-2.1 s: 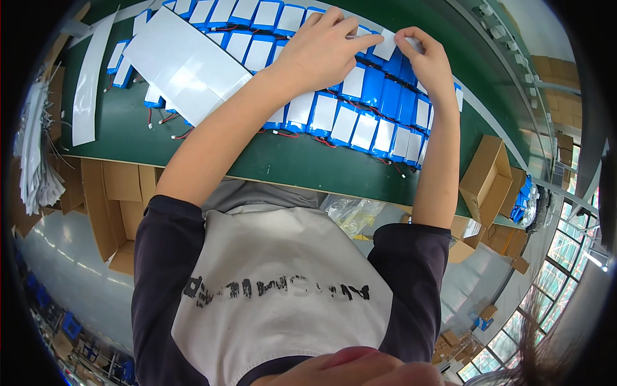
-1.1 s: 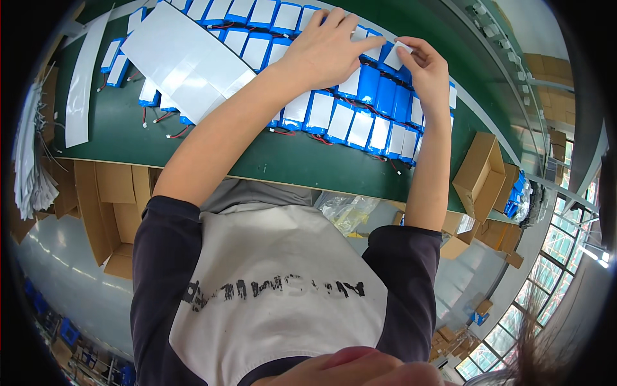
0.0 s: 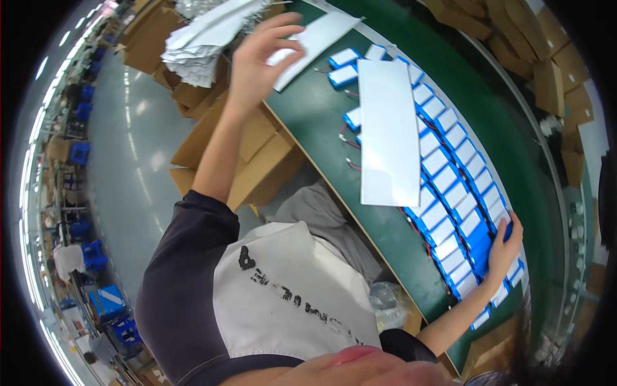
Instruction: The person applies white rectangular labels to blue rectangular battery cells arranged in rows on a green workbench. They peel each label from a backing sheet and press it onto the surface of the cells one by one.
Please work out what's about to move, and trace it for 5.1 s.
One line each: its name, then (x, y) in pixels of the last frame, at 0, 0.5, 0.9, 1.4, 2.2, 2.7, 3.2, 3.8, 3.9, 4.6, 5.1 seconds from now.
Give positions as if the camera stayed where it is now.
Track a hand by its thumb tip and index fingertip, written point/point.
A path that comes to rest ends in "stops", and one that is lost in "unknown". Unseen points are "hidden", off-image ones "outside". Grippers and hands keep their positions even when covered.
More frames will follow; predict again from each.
large white label sheets: (389, 133) (389, 133) (389, 133) (389, 133) (397, 216) (404, 204) (419, 208) (403, 220) (401, 221) (389, 219) (381, 241)
left hand: (302, 53)/(302, 31) (226, 28)/(227, 15) (244, 22)/(244, 15) (271, 20)/(285, 8) (353, 238)/(365, 244) (408, 157)/(417, 163) (407, 174)/(409, 181) (392, 216)/(395, 201) (386, 233)/(399, 205) (373, 239)/(396, 197) (370, 227)/(401, 208)
right hand: (506, 220)/(511, 211) (506, 221)/(511, 211) (505, 221)/(510, 212) (503, 220)/(509, 211) (428, 223)/(442, 196) (430, 209)/(428, 193) (457, 212)/(450, 208) (423, 217)/(443, 201) (424, 219)/(439, 204) (422, 231)/(431, 205) (433, 248)/(439, 232)

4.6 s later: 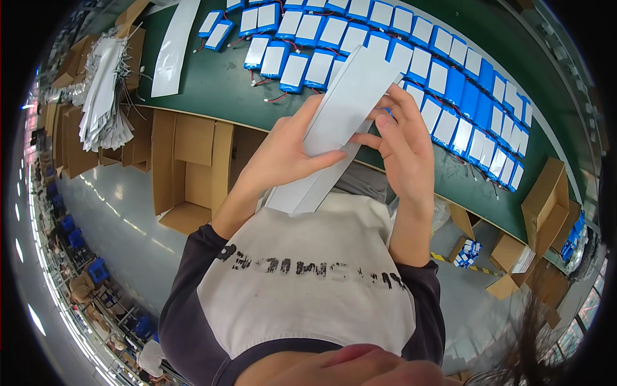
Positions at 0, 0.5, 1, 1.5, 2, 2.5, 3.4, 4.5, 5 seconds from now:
large white label sheets: (335, 125) (341, 152) (296, 110) (381, 200) (440, 139) stops
short white label strip: hidden (371, 116) (483, 159) (469, 101) (467, 101) (479, 108) (504, 106) (514, 91) (502, 83)
left hand: (342, 155)/(336, 100) (332, 145)/(345, 106) (295, 132)/(282, 93) (388, 181)/(407, 148) (439, 99)/(441, 84) (436, 97)/(455, 90) (436, 108)/(457, 104) (458, 120)/(479, 113) (460, 123)/(480, 114)
right hand: (381, 115)/(375, 83) (400, 125)/(397, 104) (496, 135)/(492, 135) (463, 77)/(465, 83) (462, 80)/(466, 71) (478, 95)/(475, 75) (509, 100)/(508, 82) (518, 95)/(523, 77) (500, 79)/(494, 56)

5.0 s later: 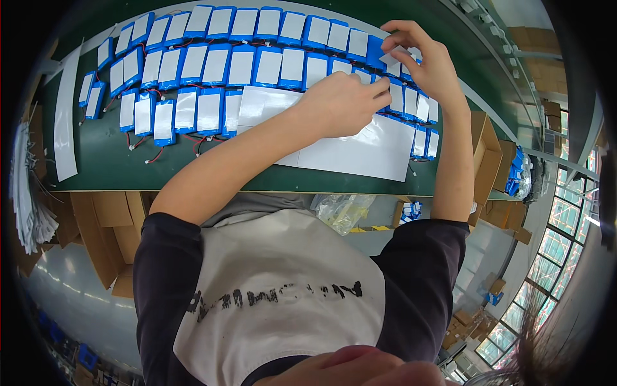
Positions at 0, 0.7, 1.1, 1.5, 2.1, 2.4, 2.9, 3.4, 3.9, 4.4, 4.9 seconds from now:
large white label sheets: (330, 141) (330, 141) (330, 141) (315, 141) (68, 110) (88, 93) (65, 108) (48, 126) stops
short white label strip: (397, 56) (379, 51) hidden hidden hidden hidden hidden hidden hidden hidden hidden
blue battery cell: (87, 89) (87, 89) (87, 89) (87, 89) (87, 89) (87, 89) (87, 89) (87, 89) (87, 102) (116, 45) (89, 93)
blue battery cell: (95, 100) (95, 100) (95, 100) (95, 100) (95, 100) (95, 100) (95, 100) (97, 89) (88, 101) (120, 43) (89, 91)
blue battery cell: (105, 53) (105, 53) (105, 53) (105, 53) (105, 53) (105, 53) (105, 53) (105, 53) (105, 53) (132, 39) (94, 85)
blue battery cell: (124, 39) (124, 39) (124, 39) (124, 39) (124, 39) (124, 39) (124, 39) (124, 39) (124, 39) (124, 39) (93, 84)
blue battery cell: hidden hidden hidden hidden hidden (433, 148) (433, 148) (415, 151) (418, 148) (420, 147) (428, 152)
left hand: (356, 109)/(377, 94) (365, 106)/(379, 87) (368, 109)/(376, 89) (361, 118)/(358, 109) (42, 98)/(45, 101) (72, 81)/(69, 82) (56, 86)/(51, 79) (115, 88)/(104, 68) (98, 92)/(92, 76) (132, 36)/(140, 20) (110, 85)/(102, 61)
right hand: (394, 52)/(384, 30) (385, 41)/(380, 30) (372, 58)/(367, 39) (366, 51)/(369, 33) (416, 118)/(407, 108) (393, 132)/(386, 126) (390, 126)/(391, 120) (399, 144)/(416, 123) (413, 138)/(421, 125) (416, 138)/(422, 126) (425, 139)/(430, 132)

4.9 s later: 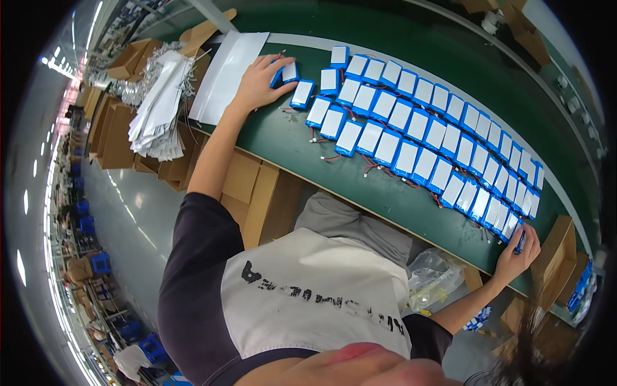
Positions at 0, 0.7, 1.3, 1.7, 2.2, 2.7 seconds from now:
blue battery cell: (276, 77) (280, 81) (283, 101) (276, 117) stops
blue battery cell: (278, 76) (282, 79) (280, 74) (275, 79) (256, 81) (253, 87)
blue battery cell: (281, 74) (287, 76) (288, 70) (279, 76) (256, 73) (255, 82)
blue battery cell: (290, 72) (293, 72) (295, 67) (287, 74) (258, 65) (258, 78)
left hand: (293, 83)/(292, 60) (297, 87)/(298, 61) (293, 78)/(291, 57) (292, 86)/(293, 56) (267, 68)/(260, 51) (269, 85)/(266, 68)
right hand: (522, 231)/(526, 226) (359, 221)/(358, 221) (334, 160)/(326, 164) (327, 195)/(326, 195) (321, 204)/(324, 204) (319, 206)/(321, 208)

